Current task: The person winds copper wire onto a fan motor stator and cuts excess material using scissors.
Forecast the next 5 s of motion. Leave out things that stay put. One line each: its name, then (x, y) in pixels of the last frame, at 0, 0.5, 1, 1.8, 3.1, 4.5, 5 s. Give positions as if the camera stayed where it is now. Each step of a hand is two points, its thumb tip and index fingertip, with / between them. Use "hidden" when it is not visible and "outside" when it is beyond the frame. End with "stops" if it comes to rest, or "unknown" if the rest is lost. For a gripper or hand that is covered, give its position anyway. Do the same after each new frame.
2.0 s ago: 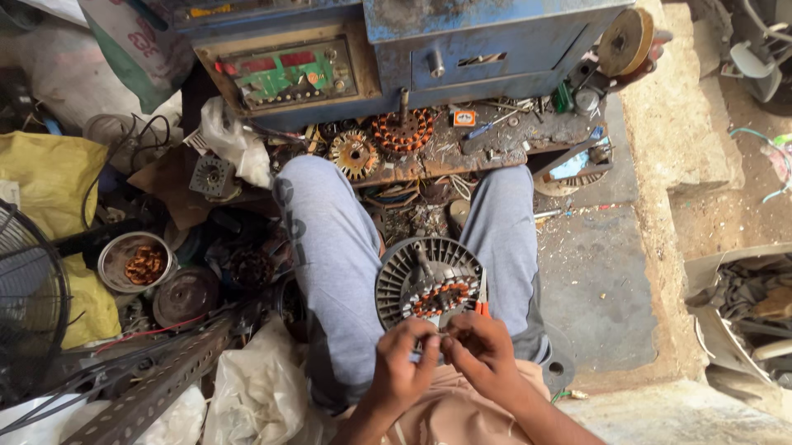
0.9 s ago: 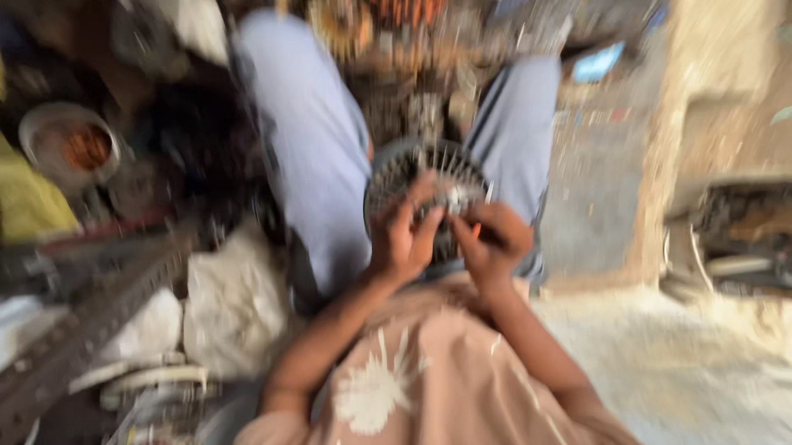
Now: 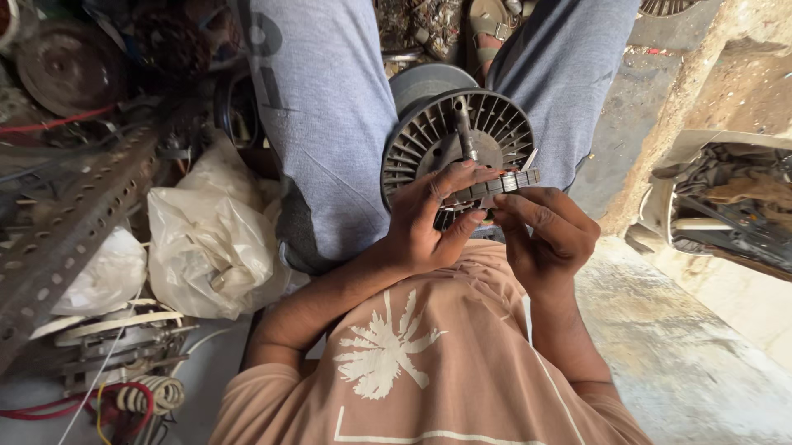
copper-wound fan stator with shaft: (484, 189) (482, 184) (471, 181) (467, 154) (458, 166) (459, 162) (462, 168)
left hand: (482, 212)/(470, 161) (482, 207)/(469, 173) (479, 205)/(457, 169) (476, 197)/(456, 149) (464, 188)/(435, 128) (465, 190)/(449, 136) (465, 186)/(444, 145)
right hand: (495, 203)/(501, 193) (497, 196)/(500, 194) (490, 192)/(513, 195) (461, 161)/(484, 166) (471, 161)/(492, 159) (479, 159)/(509, 146) (481, 172)/(498, 158)

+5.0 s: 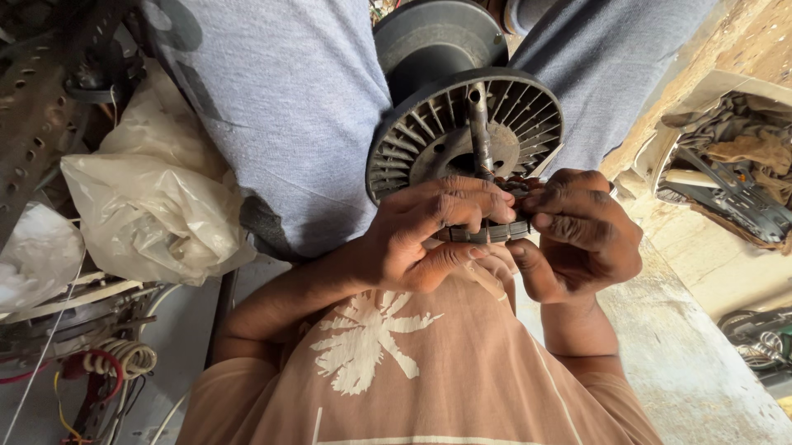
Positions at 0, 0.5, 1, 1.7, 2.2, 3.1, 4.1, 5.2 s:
copper-wound fan stator with shaft: (491, 225) (493, 231) (497, 229) (478, 205) (474, 218) (529, 281) (529, 281) (530, 232)
white insulation paper piece: hidden hidden hidden hidden hidden (528, 254) (476, 248) (521, 210)
left hand: (491, 252)/(474, 203) (495, 267)/(488, 216) (478, 237)/(477, 221) (438, 210)/(436, 195) (437, 215)/(432, 204) (470, 294)/(469, 270) (470, 259)/(468, 252) (509, 230)/(532, 184)
right hand: (515, 242)/(540, 220) (520, 246)/(547, 228) (576, 234)/(593, 188) unknown

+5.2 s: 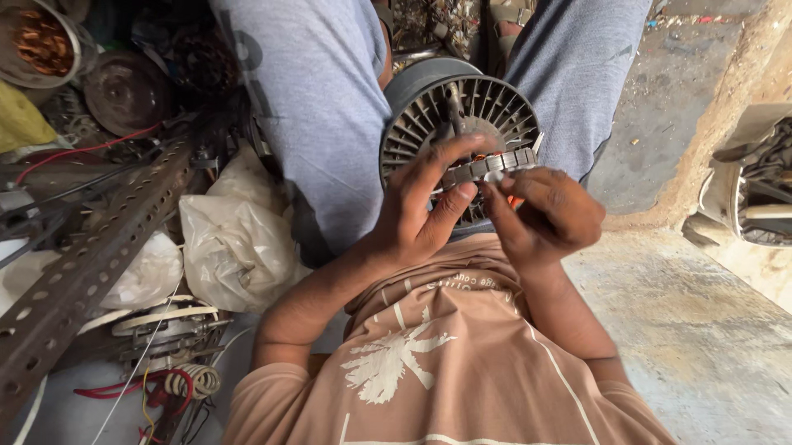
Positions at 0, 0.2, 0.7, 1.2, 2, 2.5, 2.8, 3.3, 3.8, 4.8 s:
copper-wound fan stator with shaft: (480, 168) (481, 161) (498, 143) (478, 155) (472, 153) (462, 160) (447, 159) (444, 149) (452, 185) (479, 178)
white insulation paper piece: (493, 178) (493, 178) (506, 177) (540, 192) hidden hidden hidden hidden hidden hidden
left hand: (472, 181)/(477, 135) (474, 177)/(474, 127) (486, 160)/(486, 134) (456, 197)/(444, 175) (445, 172)/(456, 144) (463, 185)/(438, 161) (453, 193)/(424, 168) (461, 189)/(430, 163) (454, 208)/(435, 160) (464, 261)/(454, 250)
right hand: (493, 182)/(511, 184) (494, 182)/(510, 189) (502, 183)/(522, 184) (535, 202)/(552, 206) (471, 183)/(495, 172) (489, 184)/(497, 172) (471, 184)/(490, 165) (464, 180)/(485, 153) (478, 187)/(514, 167) (473, 261)/(474, 253)

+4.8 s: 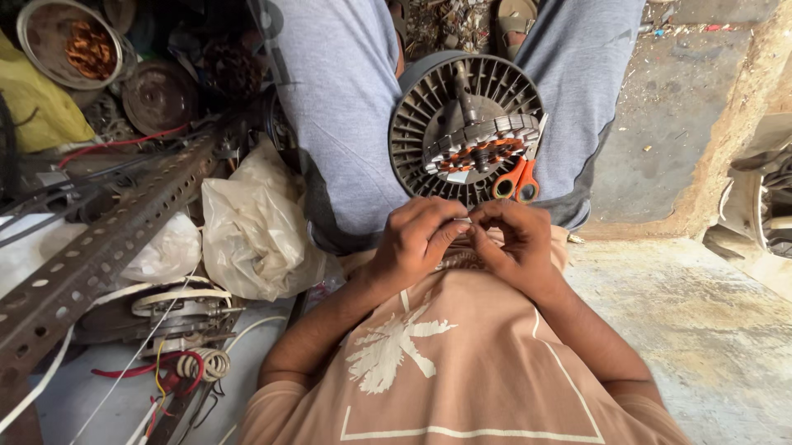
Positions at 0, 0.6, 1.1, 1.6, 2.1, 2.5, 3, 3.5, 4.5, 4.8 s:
copper-wound fan stator with shaft: (480, 145) (480, 145) (480, 145) (482, 133) (475, 133) (466, 117) (461, 122) (462, 128) (488, 151) (485, 149)
white insulation paper piece: (463, 220) (459, 220) (475, 210) (479, 141) (474, 137) hidden hidden hidden hidden hidden
left hand: (465, 224)/(455, 213) (457, 224)/(452, 224) (470, 212)/(456, 221) (462, 128)/(469, 93) (466, 132)/(448, 90) (462, 129)/(438, 97) (450, 121)/(418, 70) (441, 130)/(415, 71) (426, 181)/(432, 151) (431, 180)/(431, 150)
right hand: (475, 227)/(475, 219) (472, 227)/(470, 227) (480, 230)/(487, 211) (481, 138)/(501, 138) (487, 136)/(487, 120) (498, 145)/(496, 119) (478, 130)/(521, 96) (500, 123)/(538, 83) (463, 216)/(465, 207) (468, 215)/(469, 210)

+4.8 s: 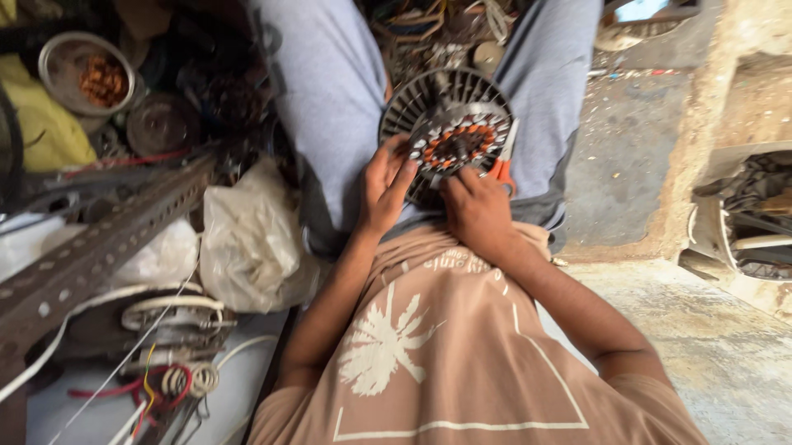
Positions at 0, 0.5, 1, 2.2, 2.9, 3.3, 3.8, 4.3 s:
copper-wound fan stator with shaft: (458, 140) (460, 138) (461, 140) (448, 130) (450, 127) (432, 125) (427, 120) (422, 114)
left hand: (412, 161)/(411, 137) (420, 142)/(428, 112) (471, 181)/(441, 102) (455, 157)/(460, 138) (467, 164)/(463, 130) (460, 157)/(450, 131) (451, 159)/(443, 135) (446, 155)/(441, 135)
right hand: (446, 195)/(446, 189) outside (586, 78)/(591, 73) (533, 83)/(546, 69) outside outside outside outside

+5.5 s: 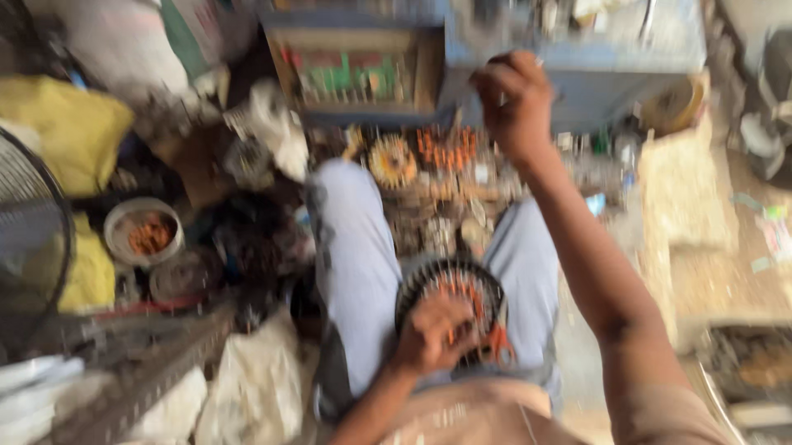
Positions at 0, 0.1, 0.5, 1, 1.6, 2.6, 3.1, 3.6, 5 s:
copper-wound fan stator with shaft: (453, 303) (459, 307) (472, 286) (489, 293) (483, 293) (482, 292) (482, 292) (482, 292) (476, 290)
small yellowish sleeve ring: hidden hidden (518, 332) (493, 325) (499, 328) (497, 340) (497, 360) (497, 361) hidden
left hand: (479, 335)/(469, 313) (469, 329)/(460, 306) (464, 319)/(459, 306) (482, 308)/(479, 300) (496, 324)/(499, 306) (489, 348)/(484, 338) (490, 356)/(488, 352) (497, 364)/(492, 355) (483, 315)/(468, 296)
right hand: (481, 83)/(479, 78) (520, 125)/(523, 118) (528, 332)/(530, 334) (493, 329)/(496, 325) (504, 328)/(504, 321) (504, 343)/(508, 340) (507, 359)/(502, 355) (507, 366)/(503, 358) (499, 327)/(500, 322)

